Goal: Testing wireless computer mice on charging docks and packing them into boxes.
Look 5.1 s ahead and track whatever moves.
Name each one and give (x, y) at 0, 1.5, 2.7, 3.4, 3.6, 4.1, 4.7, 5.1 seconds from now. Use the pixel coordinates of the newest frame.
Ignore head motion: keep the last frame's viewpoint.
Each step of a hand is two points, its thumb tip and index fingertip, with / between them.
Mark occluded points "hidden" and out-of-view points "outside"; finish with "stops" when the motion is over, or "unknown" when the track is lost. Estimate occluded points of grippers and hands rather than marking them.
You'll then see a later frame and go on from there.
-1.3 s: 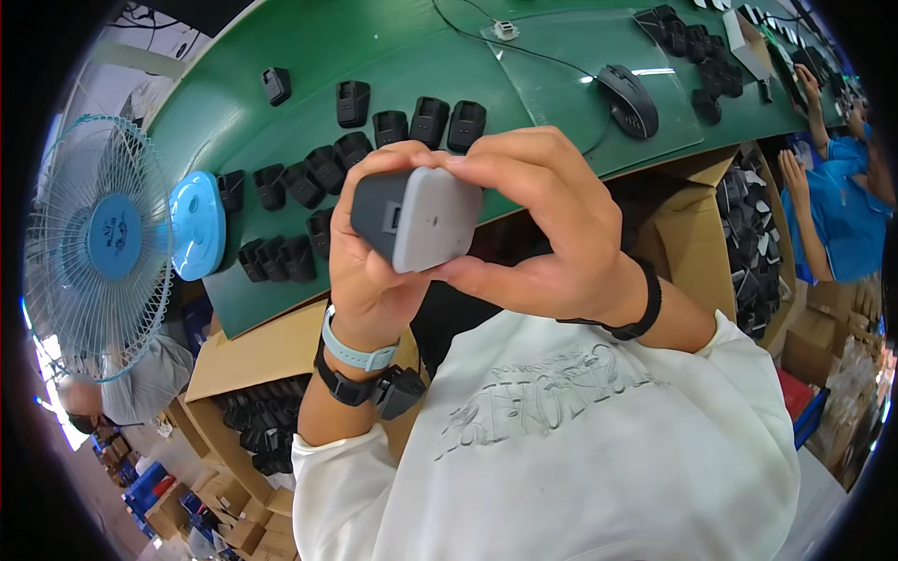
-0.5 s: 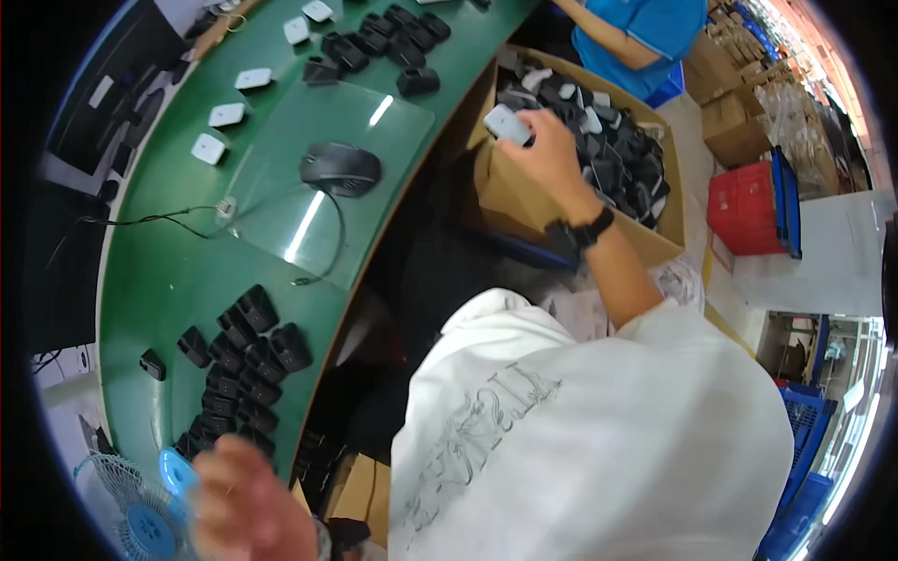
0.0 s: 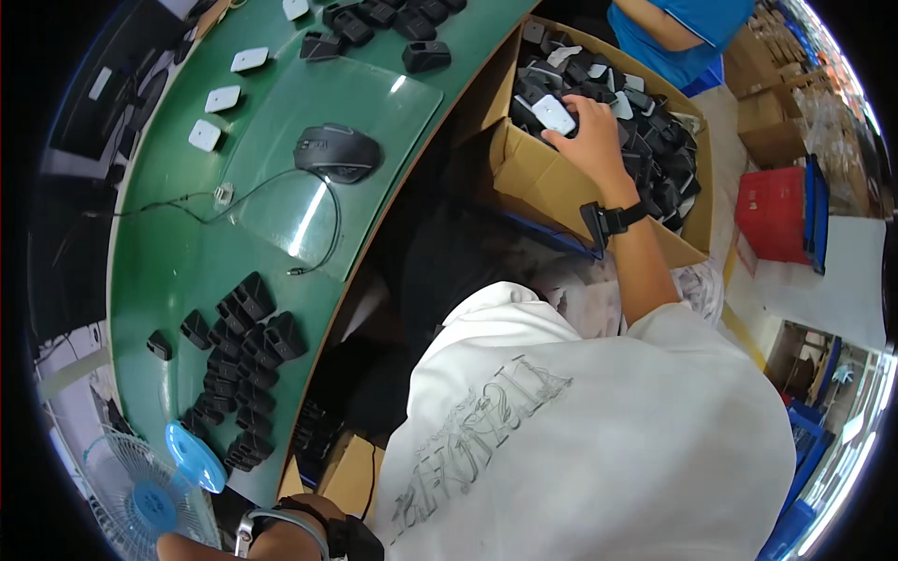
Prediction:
black charging dock with white base: (205, 135) (219, 398) (255, 375) (231, 386) (229, 389) (232, 408) (245, 406) (262, 398)
black wireless mouse: (337, 151) (337, 151) (337, 151) (314, 156) (258, 291) (232, 370) (271, 242) (314, 177)
black USB charging cable: (312, 174) (312, 174) (255, 215) (236, 225) (205, 238) (225, 234) (215, 227) (240, 218)
right hand: (549, 133)/(563, 100) (256, 387)/(209, 364) (272, 339)/(256, 323) (313, 178)/(305, 142) (252, 287)/(238, 261) (257, 409)/(213, 342) (281, 271)/(253, 229) (318, 207)/(298, 179)

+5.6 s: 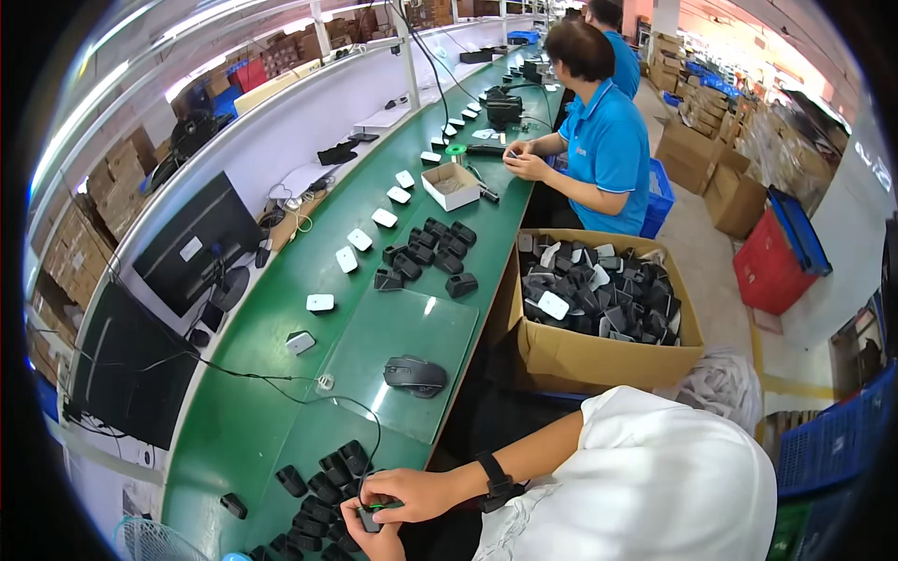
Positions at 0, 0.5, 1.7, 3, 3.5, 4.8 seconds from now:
black charging dock with white base: (372, 516) (371, 515) (241, 475) stops
black charging dock with white base: (299, 341) (299, 341) (345, 503) (357, 487) (369, 494) (378, 513)
black wireless mouse: (415, 374) (415, 374) (415, 374) (395, 401) (346, 461) (403, 384)
black USB charging cable: (368, 411) (382, 453) (328, 403) (329, 420) (322, 413) (334, 435)
left hand: (390, 509)/(372, 505) (387, 507)/(359, 504) (355, 485)/(319, 492) (337, 502)/(340, 473) (379, 508)/(336, 484) (397, 510)/(374, 506)
right hand: (379, 520)/(372, 506) (370, 512)/(370, 504) (351, 470)/(346, 466) (387, 398)/(375, 383) (355, 473)/(336, 435) (407, 391)/(393, 376)

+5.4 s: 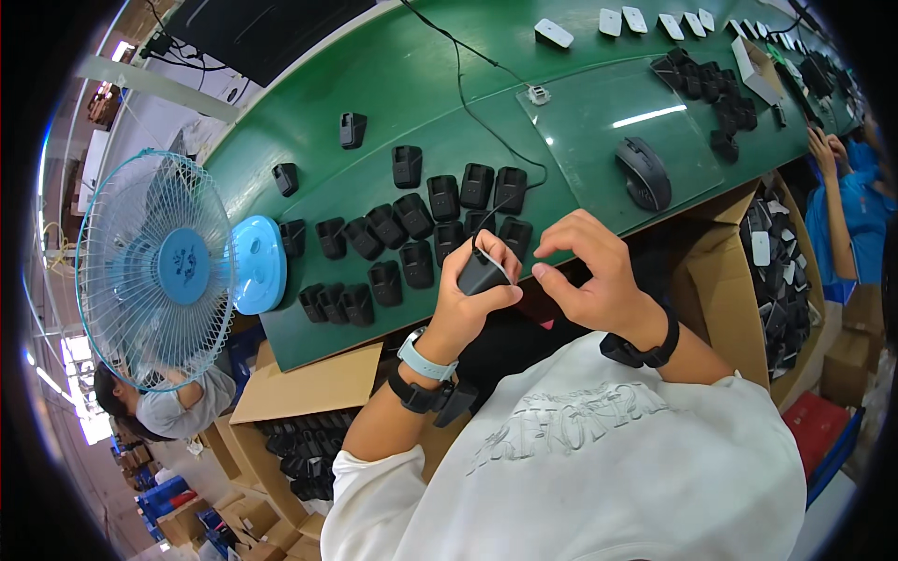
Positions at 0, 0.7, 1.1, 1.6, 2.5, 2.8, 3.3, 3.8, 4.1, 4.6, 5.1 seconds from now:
black charging dock with white base: (481, 272) (498, 250) (395, 97) (412, 97) stops
black charging dock with white base: (553, 34) (553, 34) (553, 34) (512, 94) (512, 254) (495, 230) (513, 227) (505, 242) (506, 236) (504, 264) (495, 188)
black wireless mouse: (643, 173) (643, 173) (643, 173) (643, 173) (643, 173) (643, 173) (613, 186) (543, 211) (580, 165) (670, 156) (670, 156)
black USB charging cable: (519, 156) (577, 154) (540, 127) (565, 47) (593, 149) (565, 136) (567, 137) (565, 123) (536, 109) (566, 130) (555, 102)
left hand: (518, 291)/(493, 267) (511, 245)/(498, 227) (416, 90)/(390, 98) (504, 100)/(492, 88) (541, 253)/(514, 231) (519, 231)/(505, 229) (500, 230)/(510, 200) (530, 268)/(498, 207) (493, 250)/(493, 211) (532, 275)/(514, 252) (501, 200)/(481, 167)
right hand: (547, 267)/(550, 255) (528, 229)/(537, 219) (544, 79)/(549, 73) (536, 125)/(535, 118) (522, 237)/(521, 233) (571, 203)/(575, 193) (621, 174)/(601, 149) (533, 252)/(556, 168) (576, 200)/(593, 137) (593, 220)/(600, 195) (592, 138)/(587, 147)

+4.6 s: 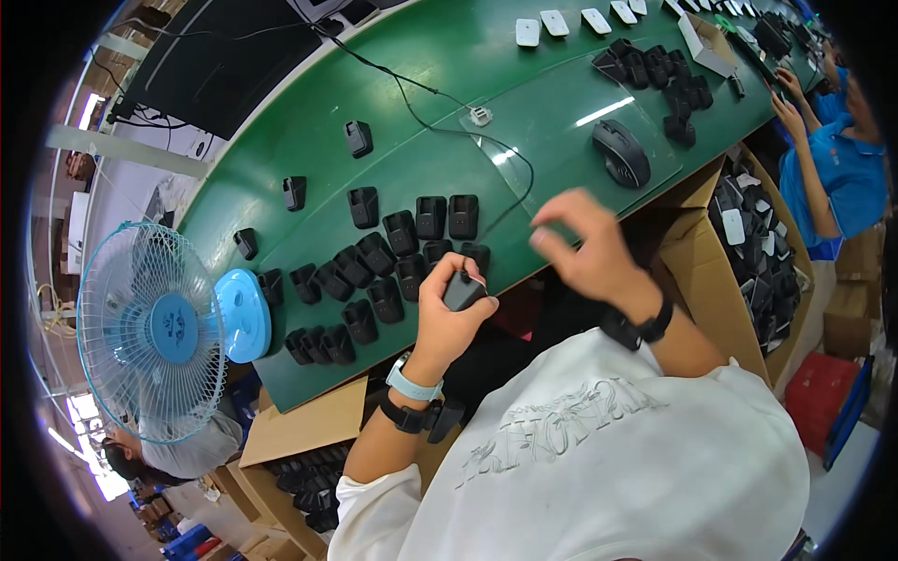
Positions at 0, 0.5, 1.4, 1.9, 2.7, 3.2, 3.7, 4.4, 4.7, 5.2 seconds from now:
black charging dock with white base: (463, 290) (445, 217) (382, 127) stops
black charging dock with white base: (528, 32) (528, 32) (484, 184) (488, 284) (481, 292) (465, 268) (463, 288) (499, 309) (506, 300) (459, 94)
black wireless mouse: (620, 153) (620, 153) (620, 153) (620, 153) (620, 153) (615, 145) (486, 247) (601, 156) stops
black USB charging cable: (508, 149) (490, 124) (493, 51) (502, 189) (535, 177) (506, 164) (496, 156) (502, 189) (484, 181) (564, 115)
left hand: (493, 296)/(472, 277) (453, 228)/(429, 200) (476, 198)/(497, 190) (492, 308)/(473, 276) (488, 306)/(472, 277) (437, 267)/(466, 238) (483, 304)/(452, 251) (509, 324)/(498, 300) (501, 308)/(476, 272) (474, 100)/(444, 90)
right hand: (547, 234)/(550, 207) (532, 153)/(529, 162) (506, 187)/(502, 192) (496, 264)/(490, 259) (499, 271)/(503, 274) (601, 153)/(612, 128) (489, 277)/(497, 206) (601, 164)/(606, 140) (503, 290)/(497, 268) (620, 216)/(621, 209)

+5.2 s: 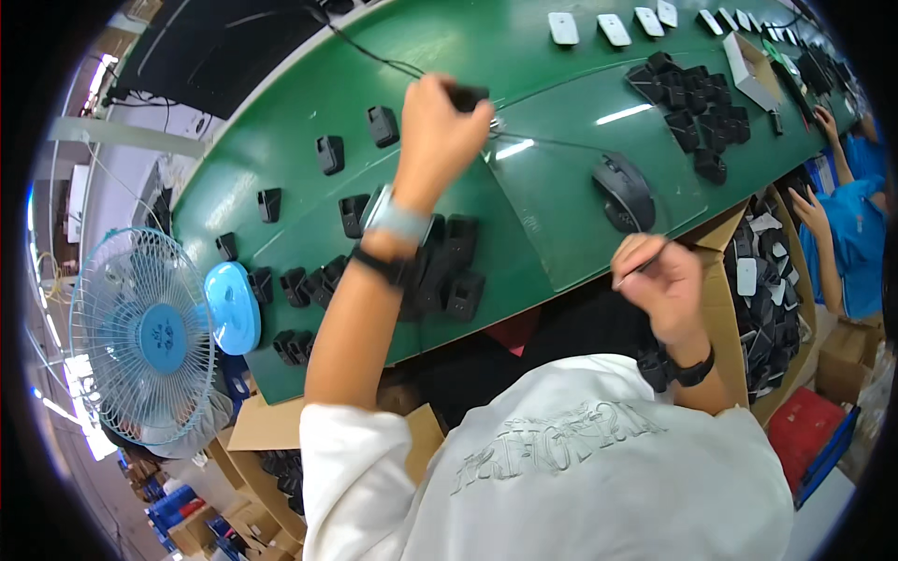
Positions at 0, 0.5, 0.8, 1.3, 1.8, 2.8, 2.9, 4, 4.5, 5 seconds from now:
black charging dock with white base: (466, 98) (470, 72) stops
black charging dock with white base: (354, 215) (350, 206) (347, 201) (401, 345) (462, 338) (496, 307) (493, 306) (322, 521) (336, 518) (343, 512)
black USB charging cable: (582, 147) (586, 187) (562, 192) (536, 234) (551, 229) (550, 167) (543, 167) (504, 133) (518, 128) (524, 127)
pair of black charging docks: (449, 292) (449, 292) (449, 292) (449, 292) (449, 292) (462, 290) (459, 291) (307, 525) (317, 516) hidden
left hand: (482, 109)/(449, 93) (380, 138)/(342, 134) (362, 209)/(331, 202) (421, 356)/(381, 328) (477, 368)/(452, 327) (503, 315)/(480, 296) (501, 315)/(479, 296) (328, 522)/(315, 523) (343, 521)/(332, 516) (328, 514)/(319, 514)
right hand: (627, 275)/(629, 267) (592, 334)/(593, 321) (559, 322)/(559, 309) (519, 345)/(520, 329) (504, 322)/(498, 313) (550, 238)/(552, 229) (548, 238)/(551, 230) (557, 187)/(557, 179) (567, 180)/(567, 170) (569, 180)/(569, 169)

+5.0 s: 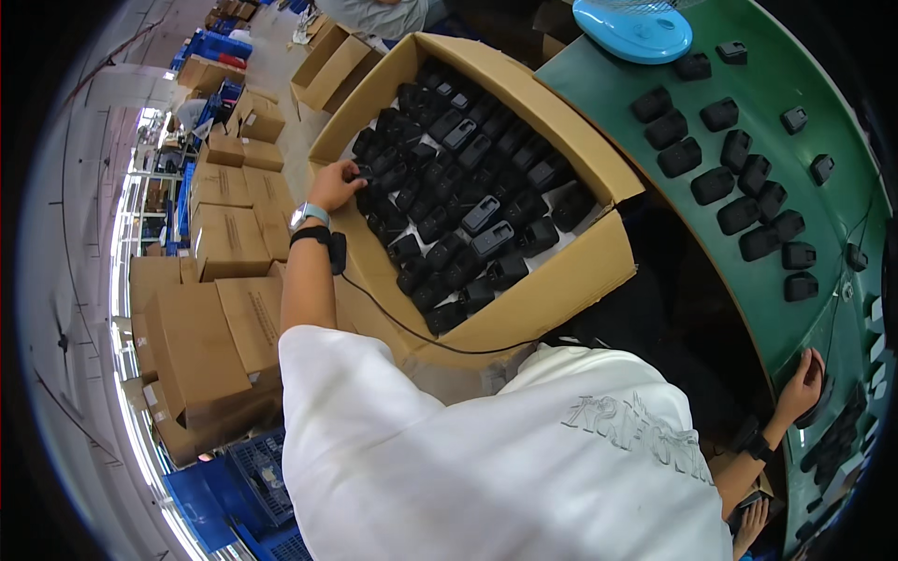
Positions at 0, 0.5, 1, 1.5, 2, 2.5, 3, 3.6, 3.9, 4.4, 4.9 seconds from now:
black charging dock with white base: (679, 157) (679, 157) (679, 157) (679, 157) (679, 157) (678, 152) (323, 163) (348, 161) (360, 180) stops
left hand: (359, 184)/(352, 173) (375, 262)/(379, 246) (397, 278)/(404, 265) (404, 254)/(379, 232) (436, 215)/(421, 194) (688, 177)/(671, 159) (331, 168)/(318, 158) (343, 167)/(333, 160) (348, 176)/(345, 164) (365, 214)/(357, 200) (389, 251)/(385, 231)

